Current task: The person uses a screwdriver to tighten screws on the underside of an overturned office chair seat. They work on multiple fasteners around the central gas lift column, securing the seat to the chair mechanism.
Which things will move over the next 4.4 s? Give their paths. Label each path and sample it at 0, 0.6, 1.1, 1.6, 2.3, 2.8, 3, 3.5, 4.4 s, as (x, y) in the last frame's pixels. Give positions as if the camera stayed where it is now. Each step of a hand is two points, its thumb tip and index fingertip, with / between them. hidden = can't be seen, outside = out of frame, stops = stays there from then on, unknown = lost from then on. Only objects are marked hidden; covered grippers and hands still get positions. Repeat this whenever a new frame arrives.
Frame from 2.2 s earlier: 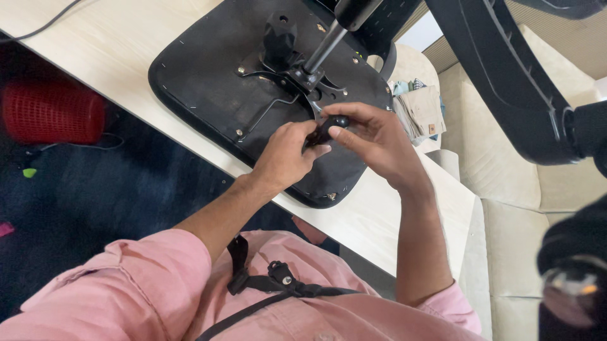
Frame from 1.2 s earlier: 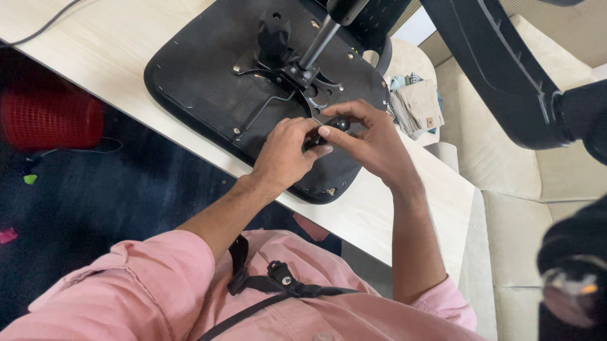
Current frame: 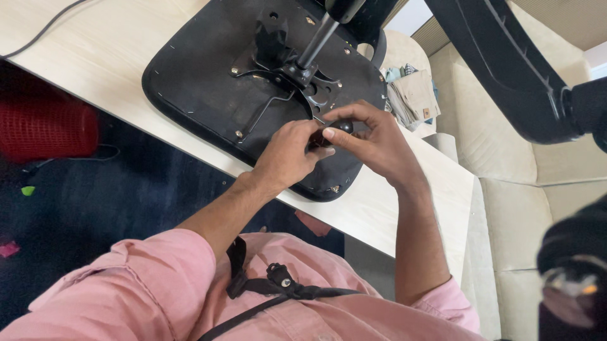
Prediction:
left hand: (332, 152)/(326, 136) (328, 153)/(321, 139) (323, 150)/(318, 138) (325, 145)/(316, 138) (324, 146)/(316, 135) (322, 143)/(317, 129) (325, 146)/(315, 133) (322, 142)/(319, 127) (326, 151)/(318, 127)
right hand: (330, 133)/(329, 118) (327, 133)/(327, 111) (325, 132)/(324, 113) (322, 132)/(321, 110) (321, 130)/(321, 105) (322, 127)/(319, 105) (323, 128)/(324, 107) (323, 129)/(320, 107) (326, 128)/(328, 106)

